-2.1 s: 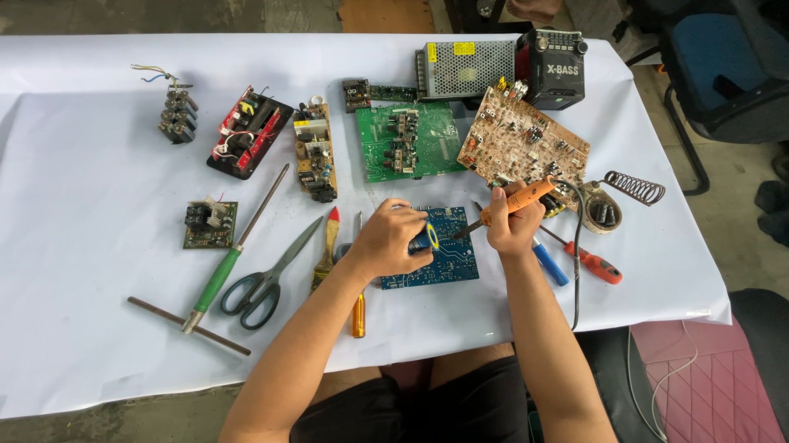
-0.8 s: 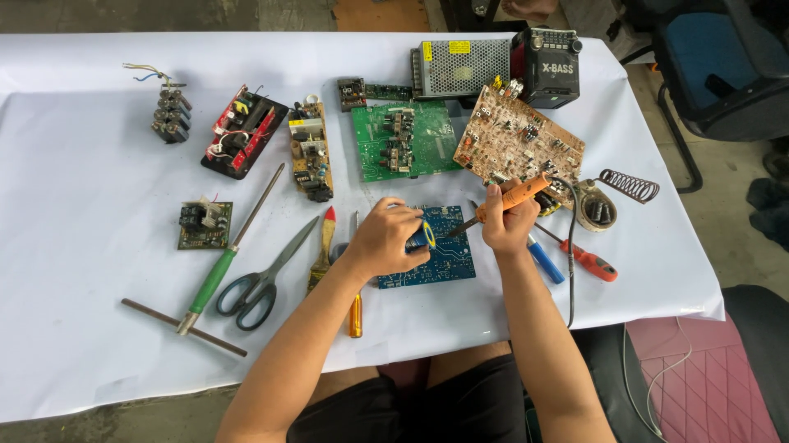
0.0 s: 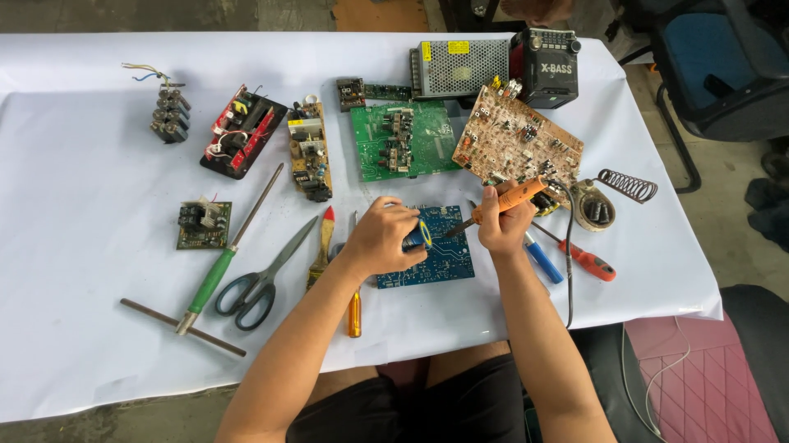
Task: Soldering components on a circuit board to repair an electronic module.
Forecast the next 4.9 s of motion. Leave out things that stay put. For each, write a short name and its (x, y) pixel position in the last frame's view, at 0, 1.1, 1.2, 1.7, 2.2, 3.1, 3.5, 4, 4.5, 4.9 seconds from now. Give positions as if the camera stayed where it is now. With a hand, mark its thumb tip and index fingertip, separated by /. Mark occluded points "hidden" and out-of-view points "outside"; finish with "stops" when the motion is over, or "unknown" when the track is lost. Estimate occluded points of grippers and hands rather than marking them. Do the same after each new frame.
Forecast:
orange-handled soldering iron: (503, 202) (502, 201) (501, 201) (499, 202) (497, 203) (520, 204) (521, 201) (514, 202) stops
right hand: (494, 189)/(488, 207) (492, 188)/(486, 203) (493, 188)/(485, 203) (490, 190)/(482, 207) (488, 191)/(482, 208) (514, 186)/(502, 203) (513, 187)/(502, 208) (504, 188)/(499, 203) stops

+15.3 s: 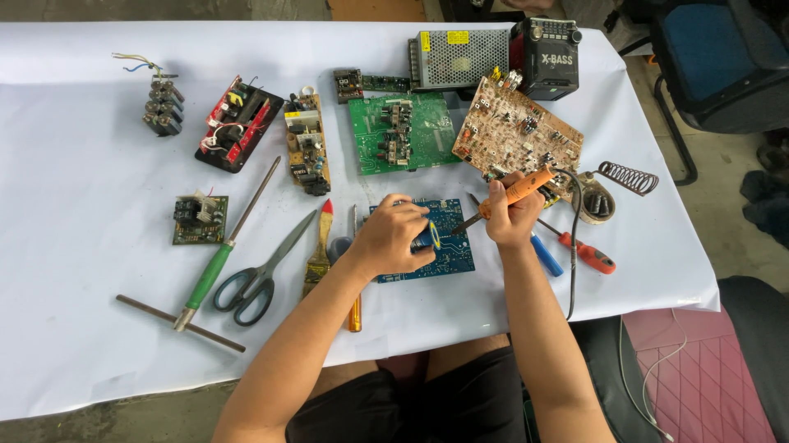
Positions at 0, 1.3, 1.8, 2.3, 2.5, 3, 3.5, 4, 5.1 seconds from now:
orange-handled soldering iron: (509, 194) (510, 194) (508, 192) (503, 193) (504, 194) (500, 194) (498, 194) (496, 196) (485, 193)
blue solder wire spool with yellow label: (425, 236) (427, 237) (405, 218) (393, 215) (391, 220) stops
left hand: (440, 246)/(421, 236) (442, 248)/(423, 237) (423, 230)/(402, 220) (411, 223)/(392, 214) (409, 230)/(394, 218) (408, 238)/(394, 224) (406, 240)/(394, 227) (406, 241)/(395, 227) (405, 245)/(385, 235)
right hand: (499, 182)/(493, 199) (499, 181)/(494, 198) (496, 181)/(492, 197) (495, 179)/(488, 195) (496, 179)/(487, 193) (492, 181)/(483, 195) (489, 180)/(479, 194) (490, 185)/(476, 195) (482, 187)/(465, 198)

